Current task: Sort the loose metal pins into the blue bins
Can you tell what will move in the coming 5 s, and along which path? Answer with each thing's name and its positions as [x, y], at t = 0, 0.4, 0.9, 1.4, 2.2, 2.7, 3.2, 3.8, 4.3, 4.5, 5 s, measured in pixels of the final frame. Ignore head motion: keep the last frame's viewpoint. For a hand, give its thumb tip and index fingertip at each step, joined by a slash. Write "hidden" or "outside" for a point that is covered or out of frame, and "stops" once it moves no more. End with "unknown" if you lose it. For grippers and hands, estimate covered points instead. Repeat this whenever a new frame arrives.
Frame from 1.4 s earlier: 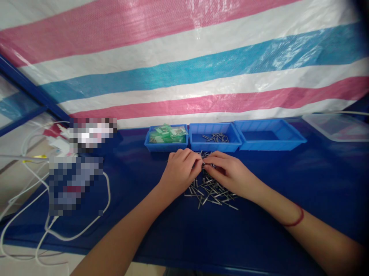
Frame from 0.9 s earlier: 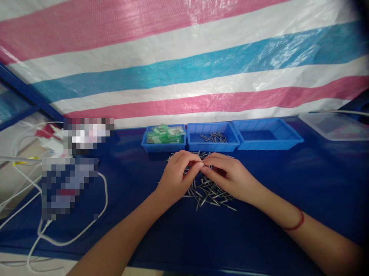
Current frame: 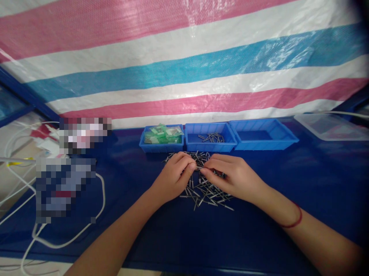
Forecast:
small metal pin: hidden hidden hidden hidden [198, 165] [197, 166] [198, 164] [219, 136] hidden hidden hidden
left hand: [194, 165]/[197, 169] [175, 157]/[178, 154] [185, 164]/[183, 164] [183, 166]/[179, 168] [193, 170]/[197, 166] [195, 167]/[196, 165] [194, 167]/[194, 163] [188, 163]/[192, 155] [199, 189]/[198, 187] [199, 187]/[197, 187] [196, 177]/[193, 178]
right hand: [204, 172]/[206, 175] [212, 143]/[214, 134] [203, 168]/[196, 161] [198, 176]/[193, 174] [201, 171]/[195, 168] [199, 172]/[197, 177] [201, 168]/[200, 168] [217, 142]/[215, 136] [211, 155]/[206, 148] [210, 159]/[204, 153] [206, 164]/[201, 163]

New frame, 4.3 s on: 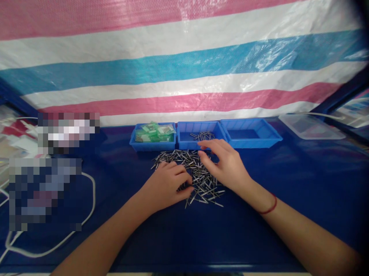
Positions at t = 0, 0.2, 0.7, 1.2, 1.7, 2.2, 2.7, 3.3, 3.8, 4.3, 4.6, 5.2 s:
left hand: [191, 187]/[189, 186] [191, 185]/[189, 185] [188, 176]/[185, 177] [185, 167]/[185, 162] [184, 168]/[185, 160] [188, 169]/[188, 157] [191, 200]/[188, 195] [186, 195]/[186, 195] [185, 174]/[190, 169] [186, 171]/[186, 163] [189, 169]/[186, 167] [189, 168]/[186, 170]
right hand: [203, 154]/[197, 147] [201, 157]/[196, 151] [197, 163]/[193, 162] [192, 169]/[189, 172] [194, 166]/[194, 167] [194, 169]/[195, 169] [201, 144]/[201, 134] [199, 159]/[194, 153] [192, 172]/[187, 164] [190, 175]/[185, 174] [191, 172]/[185, 172] [192, 169]/[189, 171]

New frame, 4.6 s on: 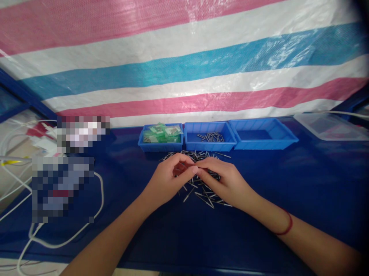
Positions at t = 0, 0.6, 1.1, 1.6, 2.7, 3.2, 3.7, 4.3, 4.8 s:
small metal pin: [197, 167] [196, 165] [197, 169] [216, 141] hidden hidden hidden hidden hidden
left hand: [197, 170]/[194, 167] [197, 169]/[194, 171] [198, 173]/[199, 174] [193, 169]/[196, 161] [181, 184]/[180, 185] [179, 181]/[180, 181] [180, 179]/[179, 179] [181, 169]/[180, 173] [196, 172]/[195, 175]
right hand: [199, 173]/[193, 172] [200, 169]/[197, 172] [201, 172]/[199, 169] [216, 147]/[216, 144] [207, 165]/[202, 152] [206, 167]/[201, 155] [206, 168]/[199, 157] [198, 176]/[194, 165] [201, 170]/[201, 171]

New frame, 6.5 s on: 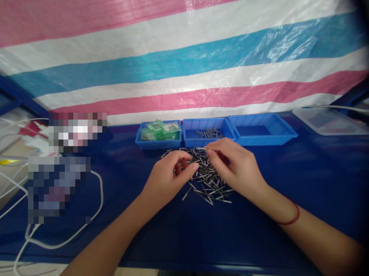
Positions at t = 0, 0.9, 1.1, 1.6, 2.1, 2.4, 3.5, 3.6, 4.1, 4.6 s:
small metal pin: hidden hidden hidden hidden [192, 171] [197, 170] [197, 164] [197, 164] [196, 166] [210, 140]
left hand: [196, 166]/[191, 163] [169, 179]/[171, 181] [173, 180]/[175, 184] [178, 179]/[179, 183] [190, 174]/[192, 177] [194, 171]/[196, 172] [201, 173]/[195, 176] [201, 173]/[196, 176] [198, 171]/[195, 172] [193, 166]/[192, 162]
right hand: [211, 152]/[205, 151] [205, 162]/[199, 154] [205, 162]/[199, 154] [202, 165]/[196, 158] [197, 173]/[192, 172] [193, 176]/[190, 180] [199, 170]/[200, 170] [199, 170]/[200, 170] [203, 170]/[196, 169] [212, 142]/[208, 147]

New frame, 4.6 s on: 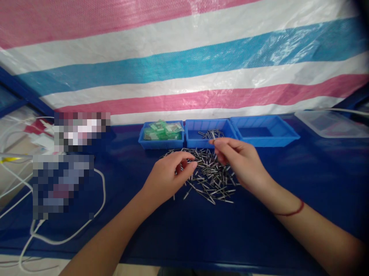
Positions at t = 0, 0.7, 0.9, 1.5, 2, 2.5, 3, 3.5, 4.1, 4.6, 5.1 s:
left hand: [195, 165]/[195, 162] [206, 178]/[204, 173] [204, 178]/[204, 173] [194, 182]/[196, 183] [199, 179]/[198, 174] [200, 175]/[197, 174] [199, 167]/[197, 168] [201, 168]/[201, 165] [200, 165]/[200, 163] [197, 164]/[199, 163] [196, 160]/[198, 162]
right hand: [215, 143]/[210, 147] [211, 155]/[209, 162] [210, 156]/[207, 162] [210, 159]/[206, 165] [209, 160]/[205, 166] [207, 163]/[203, 168] [204, 163]/[207, 174] [201, 167]/[203, 176] [202, 164]/[202, 176] [203, 164]/[204, 163] [208, 154]/[214, 168]

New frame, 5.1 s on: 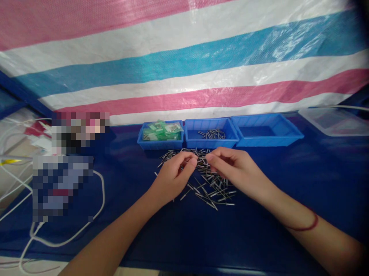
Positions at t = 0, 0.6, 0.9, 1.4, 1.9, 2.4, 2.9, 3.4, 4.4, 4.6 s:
left hand: [195, 162]/[198, 163] [207, 185]/[205, 182] [204, 183]/[203, 183] [201, 169]/[201, 170] [197, 162]/[201, 160] [206, 169]/[206, 171] [199, 164]/[196, 163] [201, 173]/[204, 169] [203, 184]/[199, 184] [201, 180]/[198, 182]
right hand: [208, 155]/[215, 169] [227, 135]/[222, 139] [215, 149]/[212, 151] [206, 163]/[204, 167] [203, 164]/[200, 166] [205, 164]/[204, 165] [206, 164]/[199, 165] [229, 129]/[220, 137] [213, 148]/[209, 157] [212, 149]/[209, 158]

